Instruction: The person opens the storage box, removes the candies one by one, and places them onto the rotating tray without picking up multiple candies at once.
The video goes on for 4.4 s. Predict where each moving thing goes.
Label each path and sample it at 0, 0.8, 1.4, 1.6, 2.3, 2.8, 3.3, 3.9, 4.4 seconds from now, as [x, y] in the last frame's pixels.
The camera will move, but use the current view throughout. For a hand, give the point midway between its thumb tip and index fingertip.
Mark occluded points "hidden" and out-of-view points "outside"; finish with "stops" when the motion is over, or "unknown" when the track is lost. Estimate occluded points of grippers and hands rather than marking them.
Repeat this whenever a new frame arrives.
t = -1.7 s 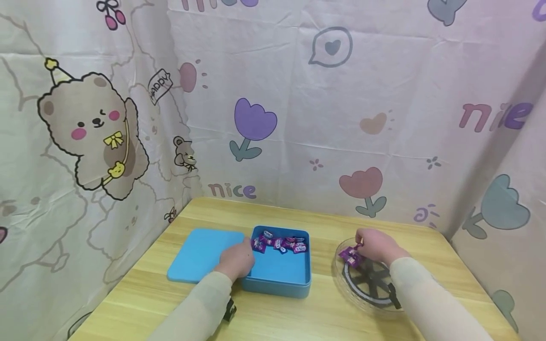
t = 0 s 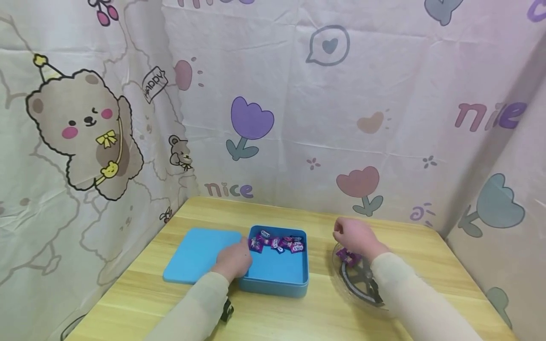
purple wrapped candy: hidden hidden hidden hidden [282, 246] [282, 249] [281, 253] [294, 241] [320, 235]
right hand: [333, 236] [293, 240] [279, 248] [278, 250] [277, 255] [277, 261] [274, 260] [287, 245] [313, 241]

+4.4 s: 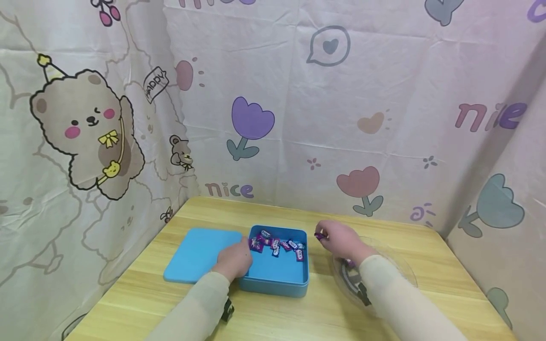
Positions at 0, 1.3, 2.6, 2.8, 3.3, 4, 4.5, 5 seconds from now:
purple wrapped candy: [321, 235] [372, 249] hidden hidden [378, 259] stops
right hand: [313, 240] [370, 252] [345, 240] [332, 238] [301, 238] [278, 247] [270, 253] [269, 256]

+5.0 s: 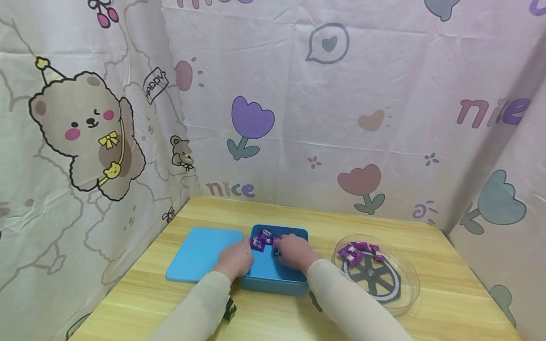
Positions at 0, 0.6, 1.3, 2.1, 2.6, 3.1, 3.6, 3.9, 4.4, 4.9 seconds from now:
purple wrapped candy: [276, 242] [277, 245] [277, 249] [277, 245] [294, 239] [326, 233] [360, 235] [369, 244] [369, 248] [369, 253]
right hand: [270, 255] [271, 256] [271, 261] [272, 257] [288, 243] [320, 239] [354, 242] [365, 249] [365, 256] [364, 254]

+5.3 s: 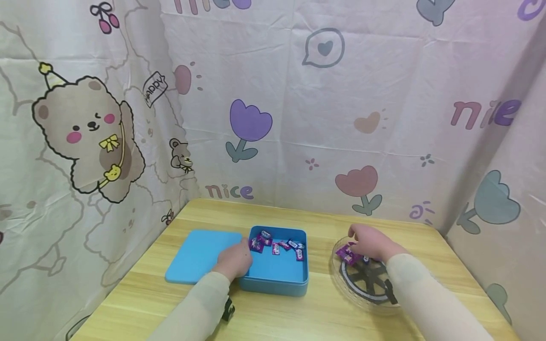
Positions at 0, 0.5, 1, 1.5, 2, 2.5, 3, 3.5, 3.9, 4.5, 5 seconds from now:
purple wrapped candy: [285, 246] [285, 246] [285, 246] hidden hidden hidden [276, 251] [286, 249] [309, 237] [348, 239] [378, 250]
purple wrapped candy: [276, 250] [276, 250] [276, 250] [276, 250] [275, 251] [279, 255] [283, 259] [286, 263] stops
right hand: [347, 246] [315, 240] [287, 244] [272, 251] [269, 257] [270, 260] [269, 261] [279, 253] [303, 242] [347, 243] [378, 254]

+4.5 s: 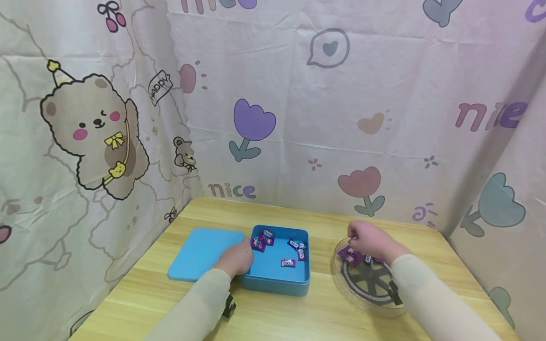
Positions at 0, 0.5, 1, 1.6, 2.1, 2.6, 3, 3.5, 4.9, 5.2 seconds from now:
purple wrapped candy: [351, 240] [380, 251] [386, 261] [388, 265] [389, 266] stops
purple wrapped candy: [288, 262] [288, 262] [288, 262] [288, 262] [288, 262] [288, 262] [288, 262] [288, 262] [282, 258] [287, 251]
right hand: [349, 244] [380, 255] [389, 267] [387, 271] [368, 264] [334, 255] [305, 255] [285, 258] [274, 262] [278, 255]

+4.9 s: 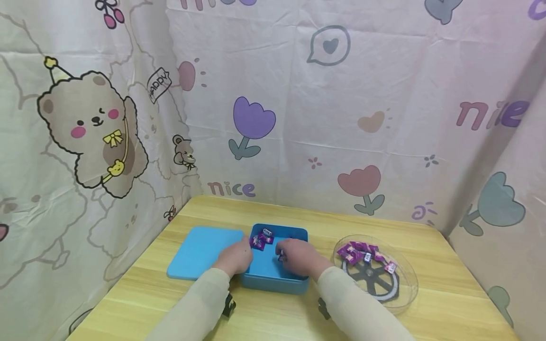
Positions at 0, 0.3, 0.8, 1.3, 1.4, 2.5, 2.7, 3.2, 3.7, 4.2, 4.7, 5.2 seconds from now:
purple wrapped candy: [282, 257] [286, 250] [315, 246] [342, 255] [341, 255] hidden hidden hidden hidden [341, 264] stops
right hand: [273, 261] [277, 254] [307, 249] [335, 258] [338, 260] [328, 255] [319, 253] [298, 249] [285, 252] [287, 254] [285, 259] [283, 257]

